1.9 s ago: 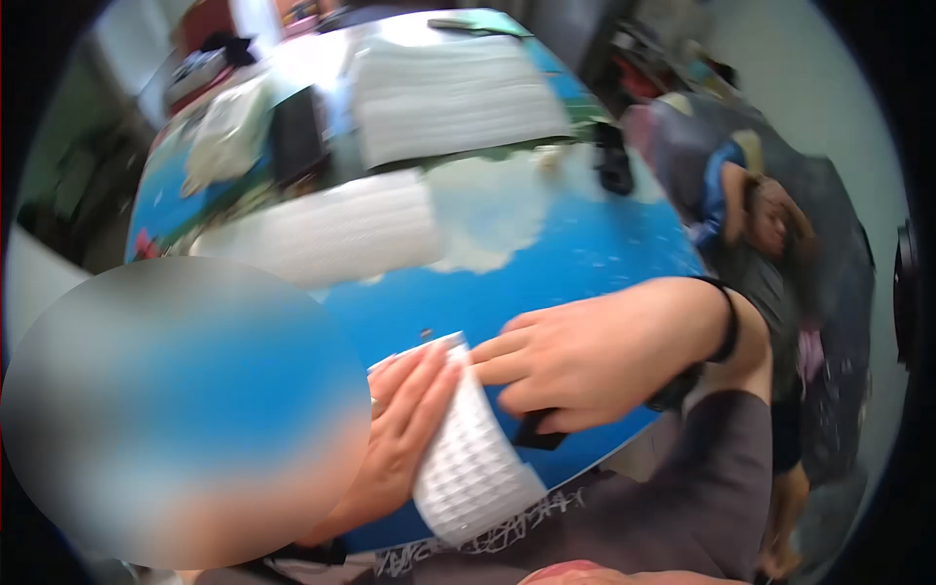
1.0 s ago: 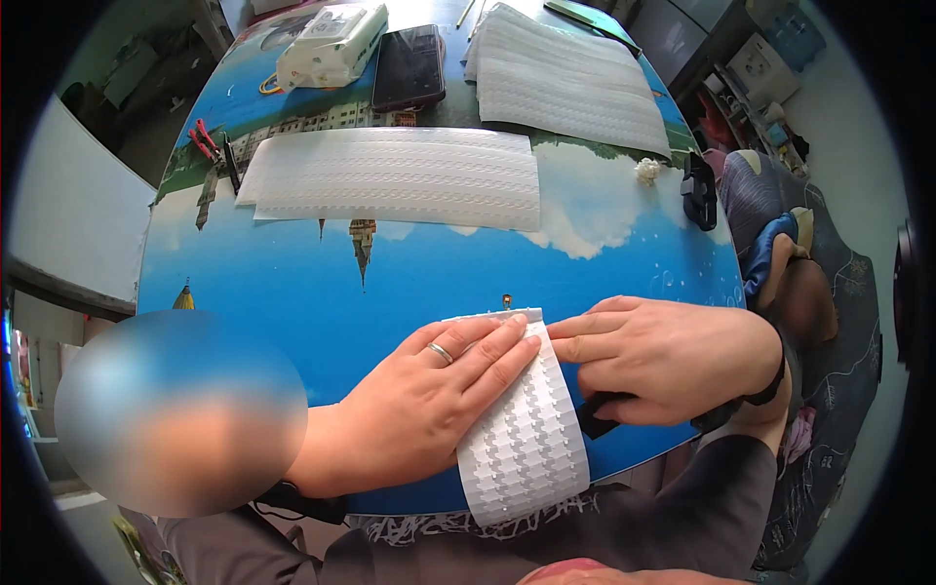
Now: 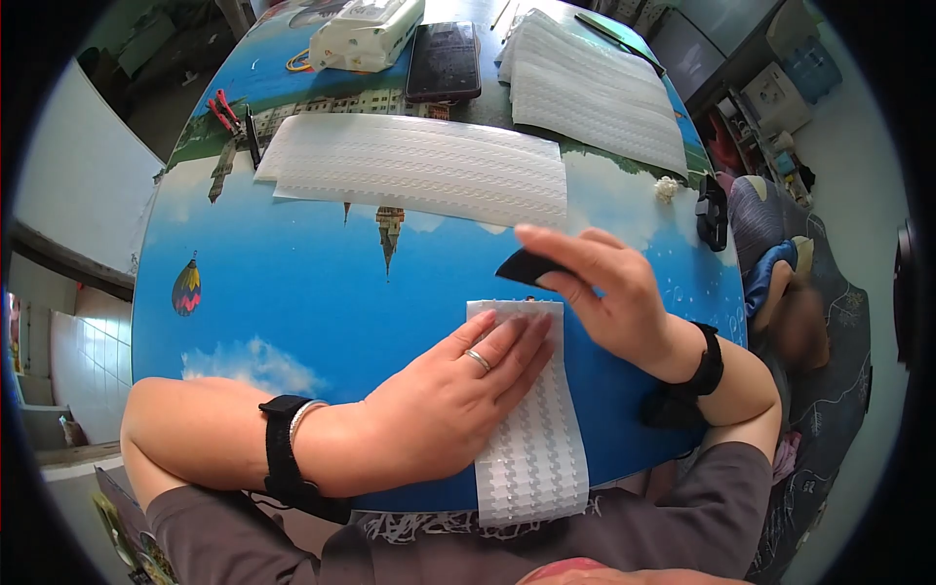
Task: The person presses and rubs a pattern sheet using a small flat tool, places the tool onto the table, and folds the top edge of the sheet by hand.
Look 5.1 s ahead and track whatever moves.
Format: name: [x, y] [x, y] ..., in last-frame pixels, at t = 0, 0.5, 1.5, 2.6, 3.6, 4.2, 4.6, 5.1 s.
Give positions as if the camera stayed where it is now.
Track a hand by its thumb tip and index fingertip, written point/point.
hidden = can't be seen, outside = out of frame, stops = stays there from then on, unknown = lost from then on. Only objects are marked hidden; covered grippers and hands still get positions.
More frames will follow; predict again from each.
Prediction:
flat black square scraper: [532, 269] [494, 302] [493, 298] [545, 271] [525, 275] stops
right hand: [545, 288]/[511, 237] [532, 299]/[486, 268] [532, 305]/[481, 280] [547, 280]/[516, 245] [547, 283]/[516, 247] [550, 289]/[522, 265] [555, 288]/[522, 275] [559, 281]/[522, 263]

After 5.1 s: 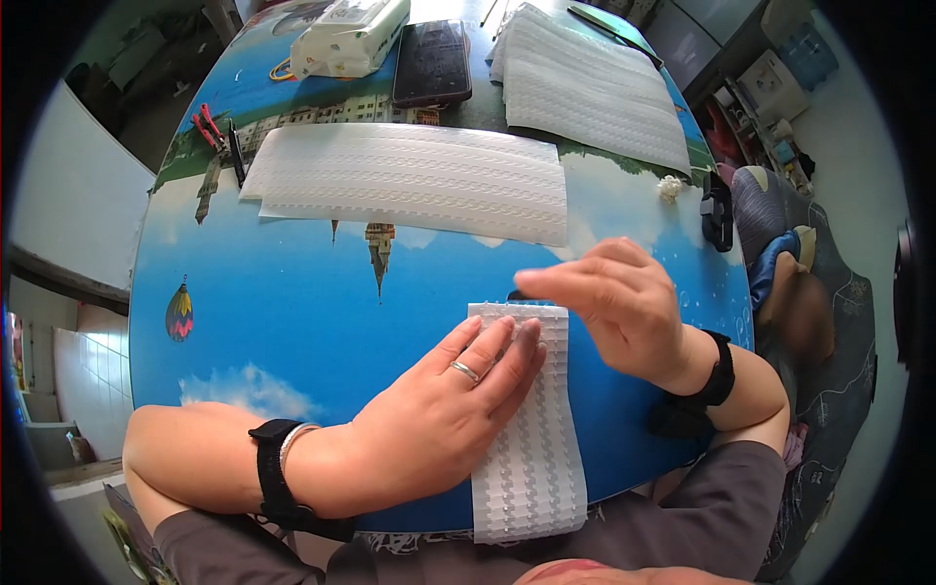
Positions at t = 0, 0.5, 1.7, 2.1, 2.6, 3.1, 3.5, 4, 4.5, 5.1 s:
flat black square scraper: [521, 295] [526, 292] [560, 245] [572, 257] [607, 244] stops
left hand: [481, 417]/[531, 352] [481, 415]/[534, 354] [499, 412]/[542, 331] [488, 402]/[543, 329] [494, 399]/[550, 323] [501, 400]/[556, 319] [493, 400]/[557, 327] [493, 410]/[543, 338] [496, 411]/[549, 343] [497, 426]/[558, 345]
right hand: [556, 298]/[516, 282] [557, 290]/[518, 264] [555, 235]/[535, 212] [564, 239]/[553, 223] [632, 214]/[631, 190] [613, 484]/[558, 391] [593, 487]/[554, 400] [594, 486]/[557, 398] [598, 481]/[564, 394] [604, 471]/[562, 399]

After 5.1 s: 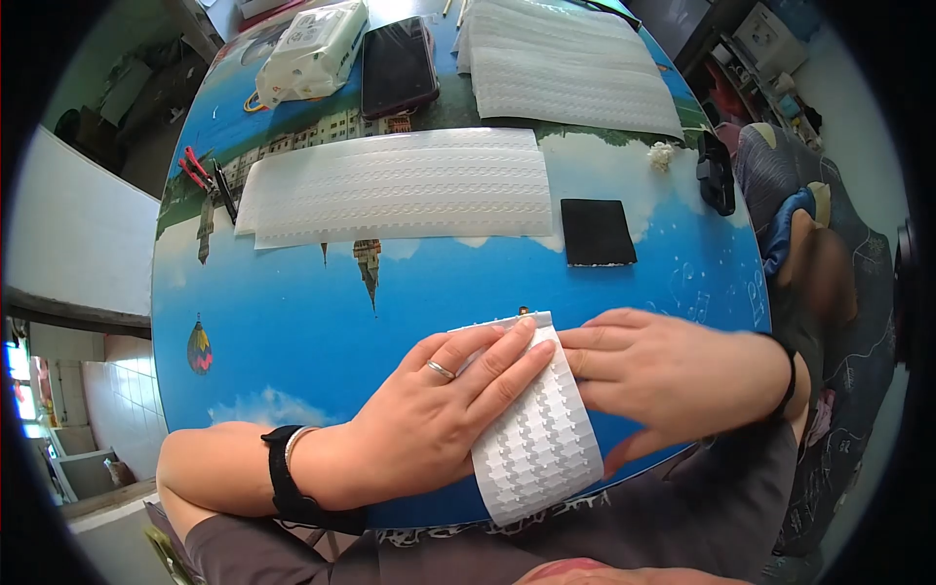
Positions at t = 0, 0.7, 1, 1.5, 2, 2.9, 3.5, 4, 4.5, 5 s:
flat black square scraper: [597, 233] [559, 229] [522, 299] [499, 307] [484, 286] [467, 318] [470, 319] [495, 305] [498, 304] [511, 285]
left hand: [495, 427]/[546, 347] [503, 440]/[541, 364] [503, 441]/[540, 368] [501, 436]/[538, 368] [495, 433]/[541, 366] [498, 438]/[544, 365] [501, 438]/[545, 366] [488, 437]/[532, 363] stops
right hand: [601, 469]/[554, 400] [585, 236]/[568, 198] [543, 296]/[522, 279] [528, 310]/[481, 284] [526, 303]/[464, 286] [521, 321]/[458, 315] [523, 309]/[466, 302] [532, 300]/[488, 282] [533, 298]/[488, 286] [537, 291]/[492, 271]

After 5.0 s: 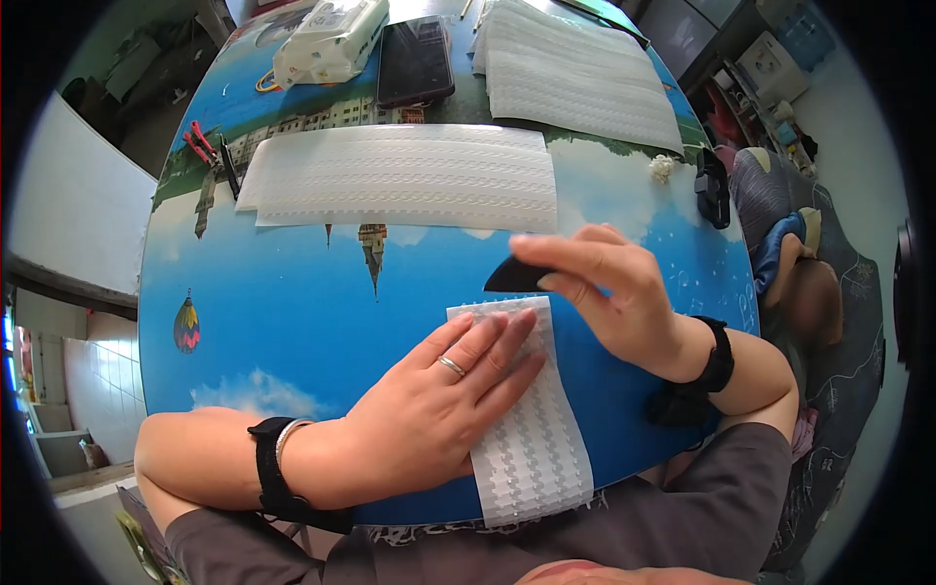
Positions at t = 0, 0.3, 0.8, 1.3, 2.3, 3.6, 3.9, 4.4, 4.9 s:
flat black square scraper: [519, 275] [506, 281] [538, 260] [592, 253] stops
left hand: [485, 433]/[533, 355] [494, 434]/[542, 358] [488, 421]/[538, 349] [464, 361]/[519, 323] [487, 329]/[522, 286] [505, 342]/[508, 307] [508, 343]/[512, 319] stops
right hand: [542, 285]/[503, 259] [540, 287]/[495, 259] [542, 262]/[515, 213] [598, 212]/[580, 191] [571, 332]/[551, 284] [578, 321]/[539, 271] [546, 337]/[526, 312] [542, 333]/[525, 319] [547, 331]/[532, 320]

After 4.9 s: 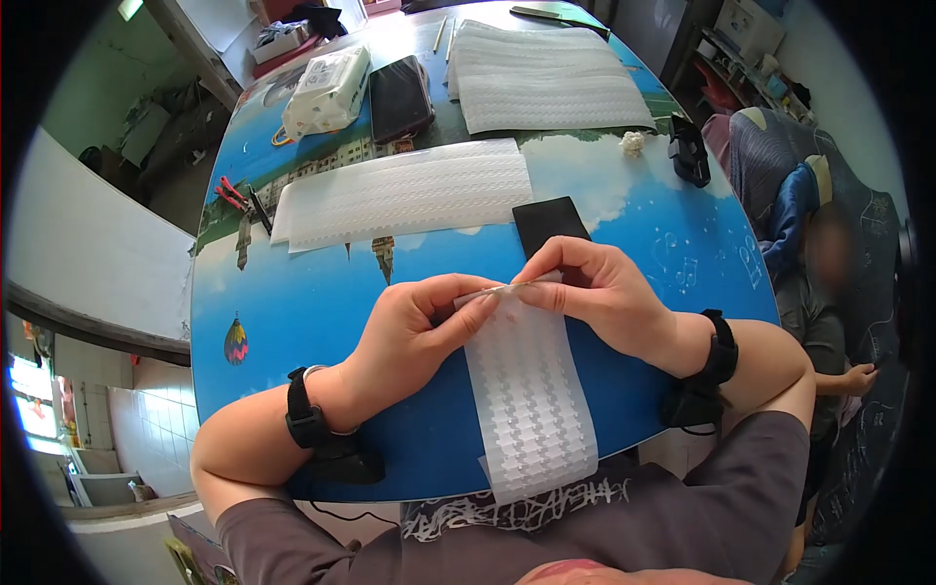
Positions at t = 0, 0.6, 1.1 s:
left hand: [490, 305]/[502, 295] [487, 299]/[502, 287] [474, 282]/[493, 266]
right hand: [522, 294]/[515, 291] [524, 291]/[515, 285] [538, 271]/[511, 265]

